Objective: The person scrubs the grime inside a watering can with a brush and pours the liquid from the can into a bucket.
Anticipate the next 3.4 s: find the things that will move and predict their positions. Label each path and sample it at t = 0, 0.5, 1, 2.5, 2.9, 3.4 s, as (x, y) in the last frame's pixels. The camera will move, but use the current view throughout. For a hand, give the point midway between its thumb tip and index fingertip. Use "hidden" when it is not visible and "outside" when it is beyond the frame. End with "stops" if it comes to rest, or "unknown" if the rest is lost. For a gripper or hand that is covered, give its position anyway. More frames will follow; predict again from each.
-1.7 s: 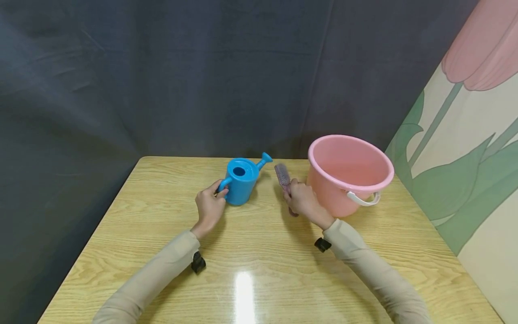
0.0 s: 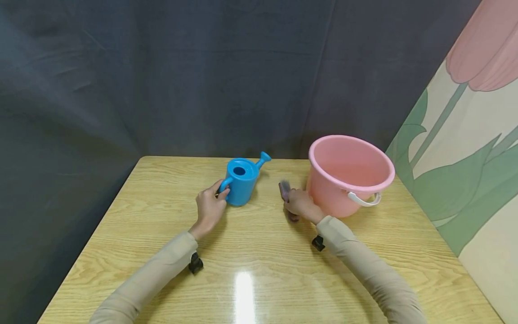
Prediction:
right hand: (295, 204) (294, 206) (293, 206) (289, 192) (293, 184) (302, 171)

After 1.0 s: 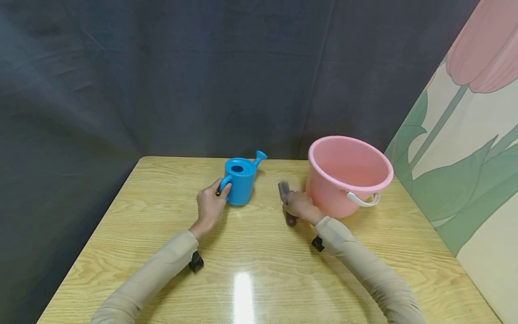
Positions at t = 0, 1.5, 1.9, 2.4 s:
right hand: (293, 206) (289, 193) (292, 184) (301, 172)

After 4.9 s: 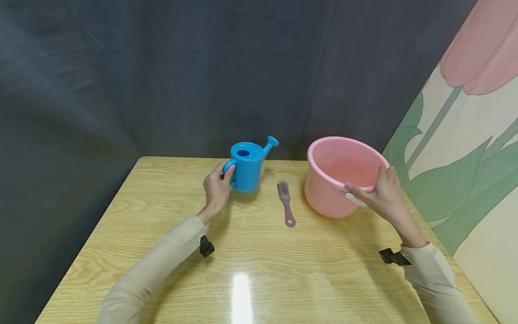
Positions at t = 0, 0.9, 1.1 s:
blue watering can: (246, 167) (269, 158) (273, 157)
left hand: (239, 165) (262, 155) (266, 153)

